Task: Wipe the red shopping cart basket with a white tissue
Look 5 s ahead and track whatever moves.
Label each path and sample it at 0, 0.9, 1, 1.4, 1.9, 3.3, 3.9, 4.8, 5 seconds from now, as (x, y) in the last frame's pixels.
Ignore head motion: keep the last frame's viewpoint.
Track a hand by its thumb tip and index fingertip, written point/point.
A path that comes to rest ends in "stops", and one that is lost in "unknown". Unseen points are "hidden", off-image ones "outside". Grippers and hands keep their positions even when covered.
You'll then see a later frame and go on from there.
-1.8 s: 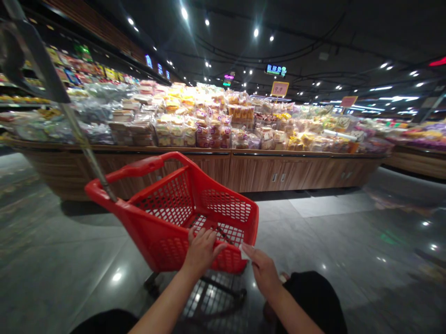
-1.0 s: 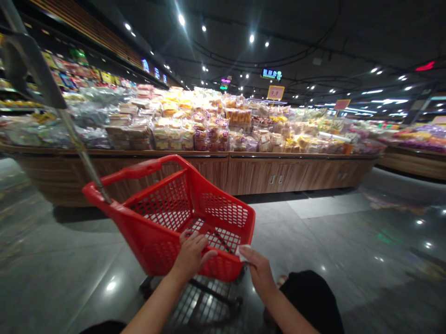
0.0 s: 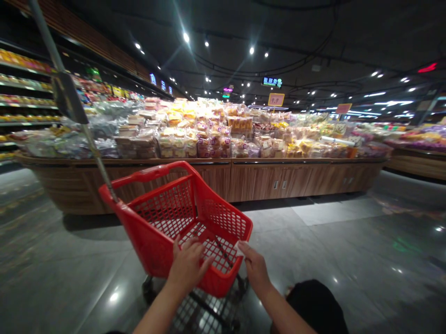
red shopping cart: (184, 232) (189, 230) (191, 229) (195, 227) (193, 229) (203, 229) stops
white tissue: (240, 249) (240, 253) (245, 245) (237, 253) (239, 254) (244, 257) (232, 254) (227, 244) (223, 260)
left hand: (213, 256)/(209, 254) (233, 269)/(230, 278) (231, 269)/(227, 277) (221, 272)/(216, 278) (215, 280)/(210, 287) (206, 269)/(199, 276) (225, 259)/(219, 267) (217, 267)/(208, 275) (213, 271)/(204, 280)
right hand: (247, 257)/(237, 243) (248, 261)/(236, 249) (253, 255)/(241, 241) (247, 260)/(235, 247) (248, 263)/(235, 250) (254, 269)/(239, 255) (241, 262)/(229, 252) (231, 250)/(221, 242) (227, 266)/(217, 257)

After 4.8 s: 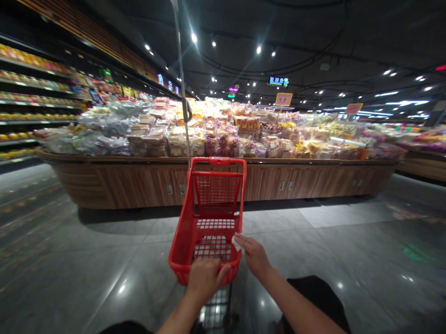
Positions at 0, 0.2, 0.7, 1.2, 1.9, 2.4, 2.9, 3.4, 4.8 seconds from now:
red shopping cart: (210, 223) (211, 224) (214, 225) (217, 225) (217, 225) (215, 225) (214, 224) (212, 228) (208, 240)
white tissue: (237, 242) (234, 258) (232, 252) (230, 252) (217, 278) (224, 254) (236, 225) (228, 240) (233, 238)
left hand: (227, 264)/(219, 272) (223, 268)/(215, 276) (215, 277)/(205, 281) (214, 281)/(200, 282) (208, 284)/(195, 283) (202, 286)/(190, 284) (218, 249)/(212, 255) (217, 253)/(214, 259) (193, 273)/(192, 276)
right hand: (241, 248)/(232, 240) (238, 264)/(229, 254) (235, 257)/(226, 247) (233, 259)/(223, 249) (223, 287)/(210, 275) (228, 257)/(218, 249) (241, 232)/(232, 223) (237, 245)/(225, 234) (246, 246)/(231, 231)

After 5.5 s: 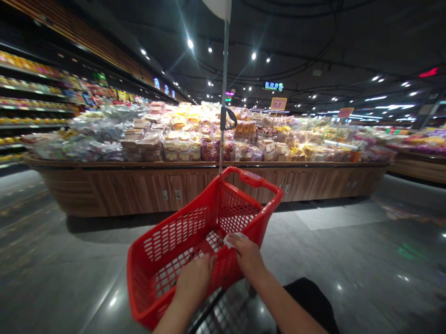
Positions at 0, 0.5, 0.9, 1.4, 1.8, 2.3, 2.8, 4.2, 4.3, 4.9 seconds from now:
red shopping cart: (202, 246) (201, 246) (199, 246) (197, 245) (196, 244) (195, 242) (193, 242) (191, 243) (191, 244) (188, 245)
white tissue: (229, 240) (234, 238) (246, 226) (252, 222) (256, 218) (261, 212) (268, 206) (255, 228) (266, 220) (274, 210)
left hand: (213, 256)/(209, 263) (210, 257)/(206, 264) (209, 259)/(204, 265) (204, 259)/(200, 263) (203, 259)/(199, 265) (198, 259)/(196, 264) (197, 255)/(194, 254) (226, 238)/(221, 241) (224, 239)/(218, 243) (222, 242)/(216, 246)
right hand: (240, 244)/(228, 234) (244, 243)/(232, 232) (255, 232)/(244, 220) (259, 227)/(248, 217) (263, 223)/(253, 213) (269, 215)/(259, 206) (274, 214)/(264, 204) (263, 237)/(254, 224) (271, 232)/(263, 218) (276, 213)/(270, 213)

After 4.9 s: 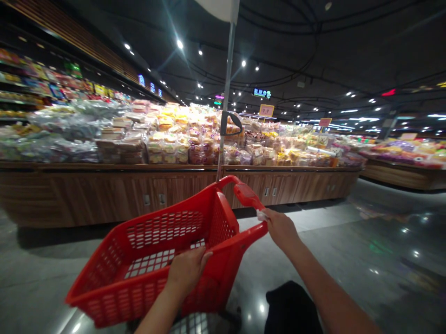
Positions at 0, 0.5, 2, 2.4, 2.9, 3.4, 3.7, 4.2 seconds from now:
red shopping cart: (171, 257) (171, 258) (176, 249) (178, 246) (178, 246) (179, 245) (179, 244) (184, 245)
white tissue: (262, 215) (258, 224) (251, 231) (248, 237) (244, 237) (241, 240) (244, 229) (242, 223)
left hand: (208, 251)/(202, 256) (202, 254)/(196, 263) (236, 244)/(229, 248) (229, 248)/(223, 248) (223, 252)/(218, 250) (222, 254)/(217, 252) (217, 257)/(214, 252) (215, 260)/(215, 248)
right hand: (264, 219)/(258, 219) (261, 224)/(257, 231) (260, 230)/(250, 228) (258, 241)/(245, 238) (250, 239)/(239, 237) (245, 234)/(237, 242) (251, 235)/(239, 230) (248, 229)/(237, 220)

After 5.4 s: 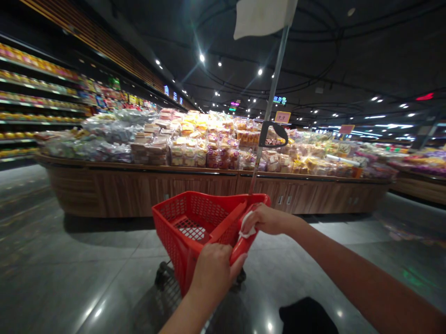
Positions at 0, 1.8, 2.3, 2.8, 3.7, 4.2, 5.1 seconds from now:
red shopping cart: (204, 239) (207, 234) (210, 232) (215, 237) stops
white tissue: (247, 225) (254, 205) (260, 220) (256, 233) (254, 237) (267, 223) (260, 218)
left hand: (243, 254)/(232, 261) (232, 257)/(223, 263) (229, 258)/(219, 263) (218, 258)/(211, 263) (233, 246)/(226, 246) (230, 249)/(224, 243) (219, 253)/(215, 246)
right hand: (254, 225)/(243, 237) (257, 208)/(253, 212) (265, 238)/(259, 220) (257, 246)/(258, 228) (252, 243)/(250, 240) (268, 225)/(264, 225) (268, 222)/(257, 215)

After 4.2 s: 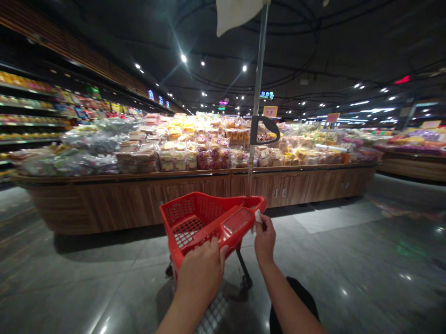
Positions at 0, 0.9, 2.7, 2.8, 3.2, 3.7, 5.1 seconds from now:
white tissue: (258, 217) (251, 214) (248, 221) (247, 222) (241, 229) (246, 231) (254, 220)
left hand: (221, 247)/(217, 242) (211, 252)/(207, 247) (219, 242)/(216, 228) (219, 241)/(216, 228) (217, 239)/(214, 227) (215, 238)/(211, 226) (210, 239)/(205, 225)
right hand: (259, 219)/(256, 219) (259, 216)/(249, 211) (250, 218)/(245, 222) unknown

